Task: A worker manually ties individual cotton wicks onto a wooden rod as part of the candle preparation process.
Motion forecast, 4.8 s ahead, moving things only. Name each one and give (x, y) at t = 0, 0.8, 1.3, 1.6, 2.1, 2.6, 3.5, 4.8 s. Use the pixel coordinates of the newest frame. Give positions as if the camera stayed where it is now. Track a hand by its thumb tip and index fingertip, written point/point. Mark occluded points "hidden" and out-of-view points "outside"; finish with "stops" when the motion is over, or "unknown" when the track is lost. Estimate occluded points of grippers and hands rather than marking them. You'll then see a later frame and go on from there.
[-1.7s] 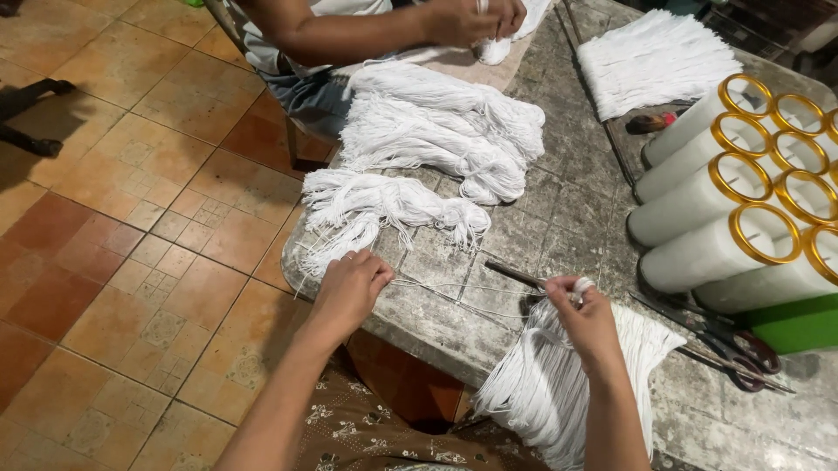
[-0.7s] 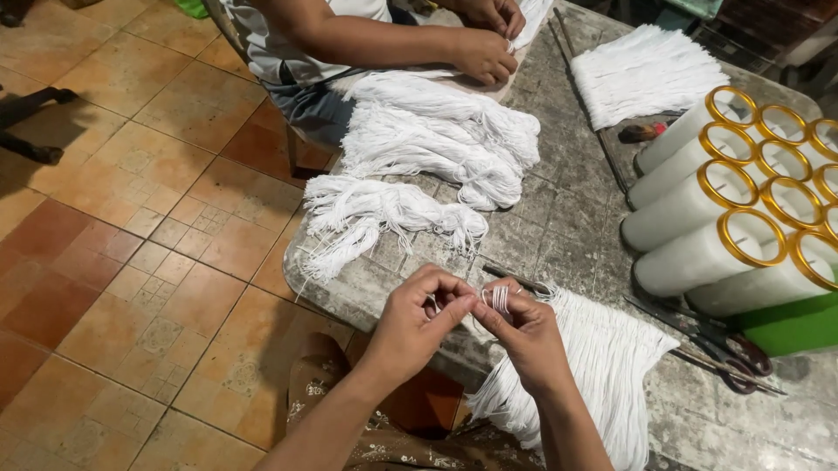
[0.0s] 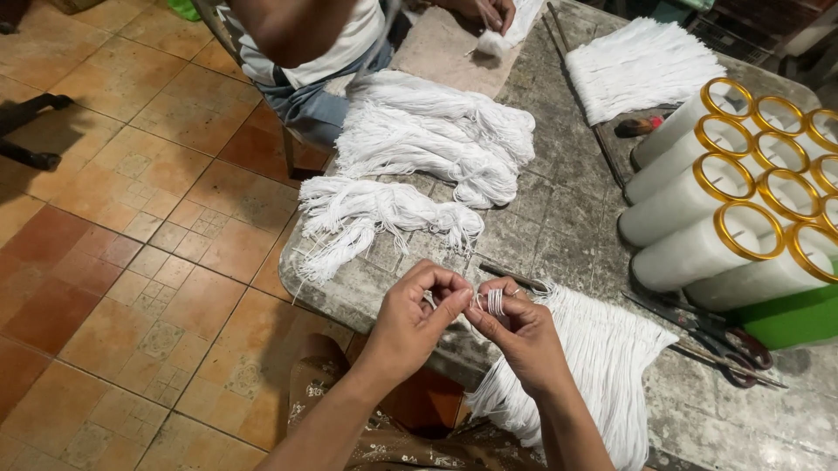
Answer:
looped bunch of white wicks: (494, 302) (629, 277) (535, 283) (551, 276) (555, 297) (558, 300) (530, 296) (550, 290)
white cotton wick strand: (469, 296) (473, 254) (487, 278) (473, 279) (447, 312) (503, 296) (484, 291) (490, 312)
left hand: (466, 296)/(466, 297) (354, 246)/(357, 246) (478, 277)/(480, 272) (465, 292)/(463, 290) (490, 307)/(491, 291) (505, 310)/(496, 296) (473, 282)/(475, 286) (482, 296)/(478, 297)
right hand: (470, 312)/(469, 319) (627, 260)/(620, 255) (489, 297)/(487, 276) (479, 283)/(484, 270) (499, 309)/(500, 297) (506, 299)/(505, 288) (503, 289)/(503, 311) (517, 296)/(518, 312)

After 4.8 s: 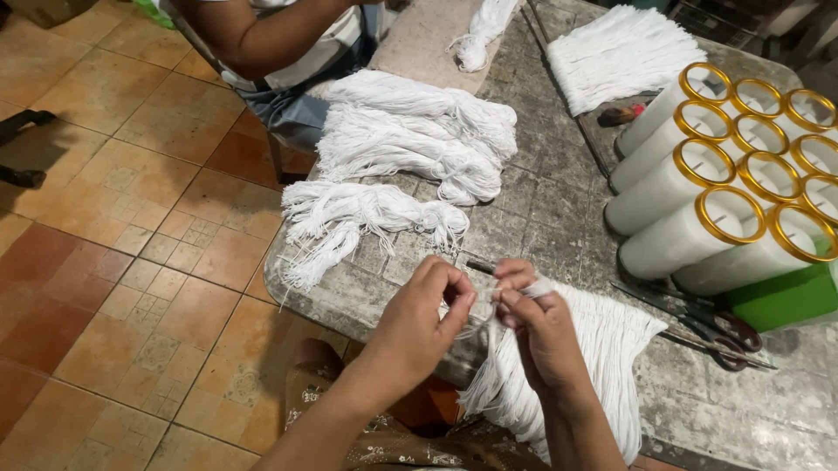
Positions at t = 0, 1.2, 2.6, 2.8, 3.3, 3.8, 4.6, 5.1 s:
looped bunch of white wicks: (536, 289) (512, 306) (489, 240) (478, 242) (598, 351) (606, 278) (582, 278) (444, 289)
white cotton wick strand: hidden hidden (447, 249) (442, 251) (477, 304) (506, 284) (469, 285) (403, 292)
left hand: (468, 299)/(464, 299) (496, 315)/(490, 300) (426, 260)/(430, 249) (421, 258)/(429, 245) (419, 267)/(453, 233) (452, 292)/(476, 280) (403, 293)/(422, 270) (390, 301)/(384, 297)
right hand: (503, 297)/(504, 312) (524, 281)/(480, 272) (456, 251)/(469, 245) (452, 252)/(463, 250) (568, 341)/(564, 373) (560, 282)/(564, 281) (536, 274)/(544, 275) (411, 311)/(415, 285)

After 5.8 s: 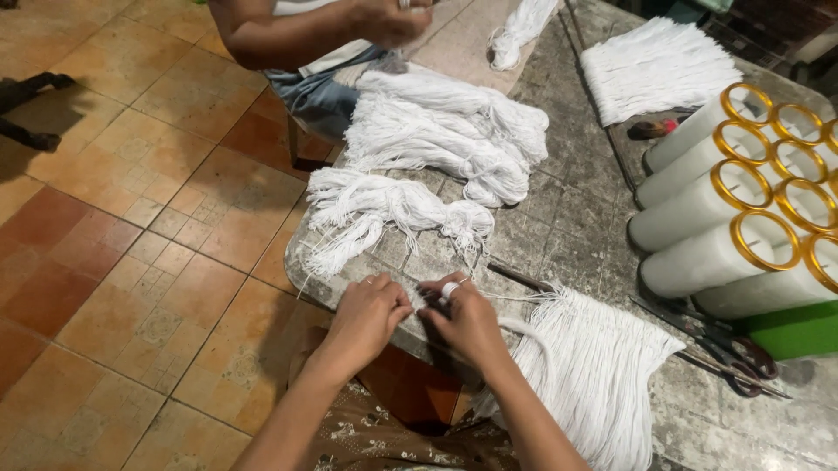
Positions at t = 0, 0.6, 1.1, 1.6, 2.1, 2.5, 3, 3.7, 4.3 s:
looped bunch of white wicks: (450, 290) (653, 291) (634, 295) (660, 292) (696, 303) (658, 282) (602, 276) (511, 293) (508, 299)
white cotton wick strand: (416, 304) (510, 268) (481, 262) (567, 282) (552, 243) (587, 271) (480, 275) (463, 276) (474, 295)
left hand: (409, 316)/(403, 315) (413, 271)/(433, 279) (377, 252)/(376, 250) (420, 239)/(424, 239) (420, 194)/(422, 189) (505, 198)/(511, 181) (412, 243)/(416, 234) (455, 289)/(450, 290) (473, 298)/(453, 280)
right hand: (420, 318)/(420, 295) (590, 262)/(599, 266) (582, 273)/(591, 275) (629, 257)/(621, 263) (692, 267)/(682, 277) (652, 249)/(640, 263) (544, 263)/(551, 268) (468, 294)/(472, 291) (462, 305)/(462, 290)

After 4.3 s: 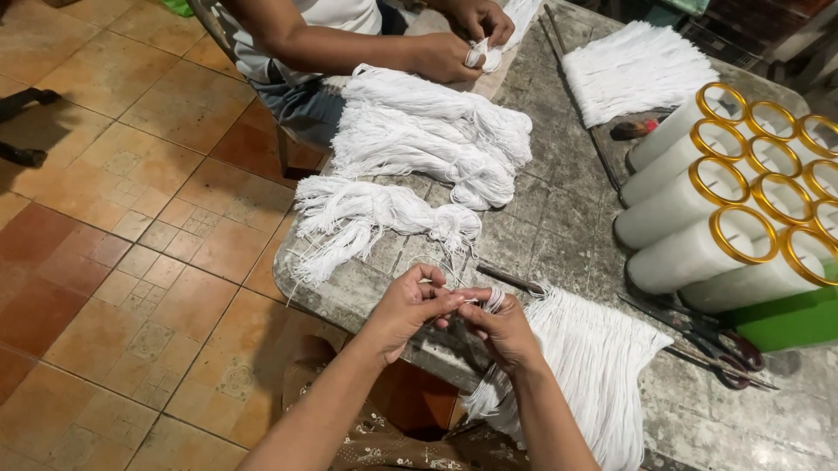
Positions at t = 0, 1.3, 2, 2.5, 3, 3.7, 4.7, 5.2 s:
looped bunch of white wicks: (494, 301) (624, 286) (521, 282) (541, 298) (534, 302) (517, 295) (529, 295) (536, 305)
white cotton wick strand: (461, 298) (484, 254) (464, 299) (454, 303) (485, 298) stops
left hand: (459, 301)/(439, 284) (386, 247)/(386, 244) (455, 313)/(459, 319) (470, 303)/(478, 289) (481, 296)/(475, 294) (476, 300)/(477, 302) (471, 296)/(468, 309) (479, 299)/(471, 306)
right hand: (449, 308)/(449, 294) (590, 263)/(593, 271) (462, 290)/(459, 282) (495, 304)/(496, 296) (490, 311)/(490, 308) (494, 290)/(492, 309) (496, 309)/(482, 302) (482, 311)/(481, 299)

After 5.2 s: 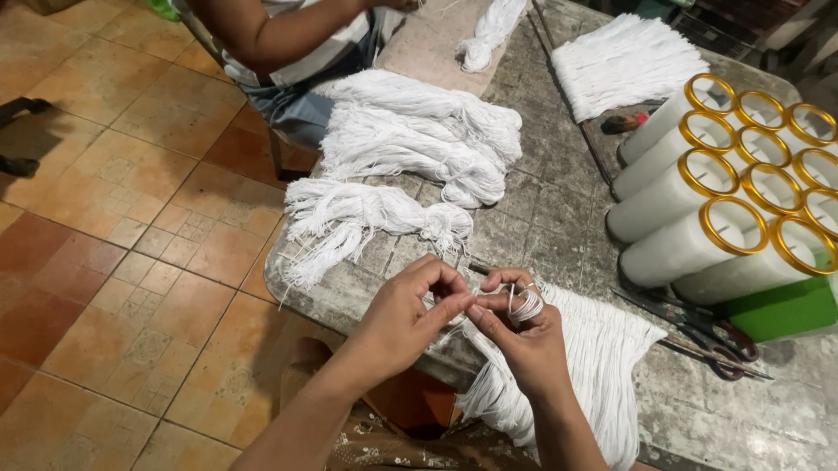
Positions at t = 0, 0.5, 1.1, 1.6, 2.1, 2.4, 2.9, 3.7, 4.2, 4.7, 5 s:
looped bunch of white wicks: (526, 305) (505, 303) (519, 307) (507, 307) (551, 303) (542, 304) (650, 317) (501, 269) (567, 336) (668, 290) (536, 287)
white cotton wick strand: hidden hidden hidden hidden hidden hidden hidden (454, 255) (498, 290) (510, 297) (447, 297)
left hand: (469, 301)/(461, 307) (457, 304)/(453, 308) (487, 330)/(486, 325) (497, 318)/(471, 270) (454, 337)/(455, 340) (457, 353)/(433, 282) (422, 272)/(420, 276) (436, 252)/(447, 246) (466, 253)/(491, 255) (402, 293)/(417, 272) (381, 288)/(383, 282)
right hand: (472, 312)/(471, 300) (487, 315)/(499, 330) (545, 281)/(498, 266) (549, 281)/(498, 263) (609, 279)/(542, 251) (579, 279)/(522, 261) (740, 297)/(713, 307) (462, 293)/(467, 287) (519, 324)/(518, 321) (624, 291)/(631, 289) (496, 306)/(502, 295)

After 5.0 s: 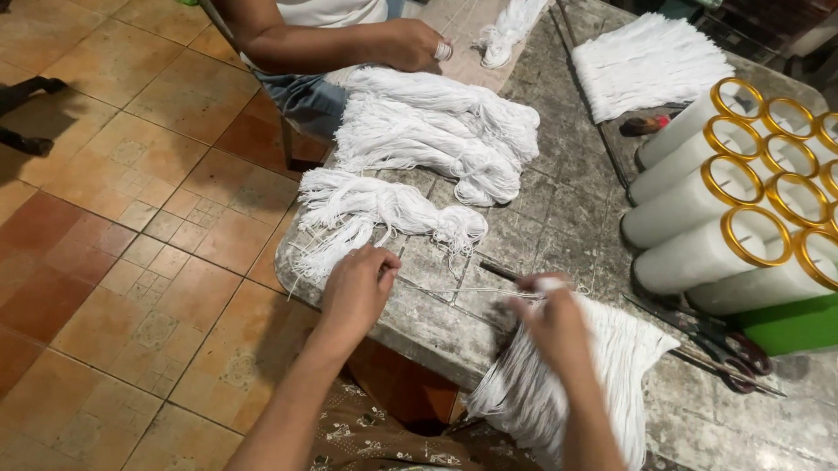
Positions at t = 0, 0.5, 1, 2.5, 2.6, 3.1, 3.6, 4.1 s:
looped bunch of white wicks: (549, 287) (499, 293) (511, 313) (510, 313) (509, 314) (507, 310) (623, 286) (595, 295)
white cotton wick strand: (458, 292) (449, 302) (464, 301) (463, 305) (463, 303) (459, 303) (496, 275) (467, 278)
left hand: (392, 280)/(394, 274) (434, 314)/(434, 310) (457, 304)/(459, 309) (467, 320)/(471, 291) (466, 322)/(471, 289) (477, 312)/(477, 261) (403, 284)/(415, 290) (381, 258)/(377, 250)
right hand: (507, 303)/(513, 292) (453, 300)/(459, 298) (472, 311)/(473, 303) (476, 314)/(470, 324) (475, 315)/(472, 330) (471, 317)/(465, 312) (615, 269)/(613, 267) (572, 285)/(575, 284)

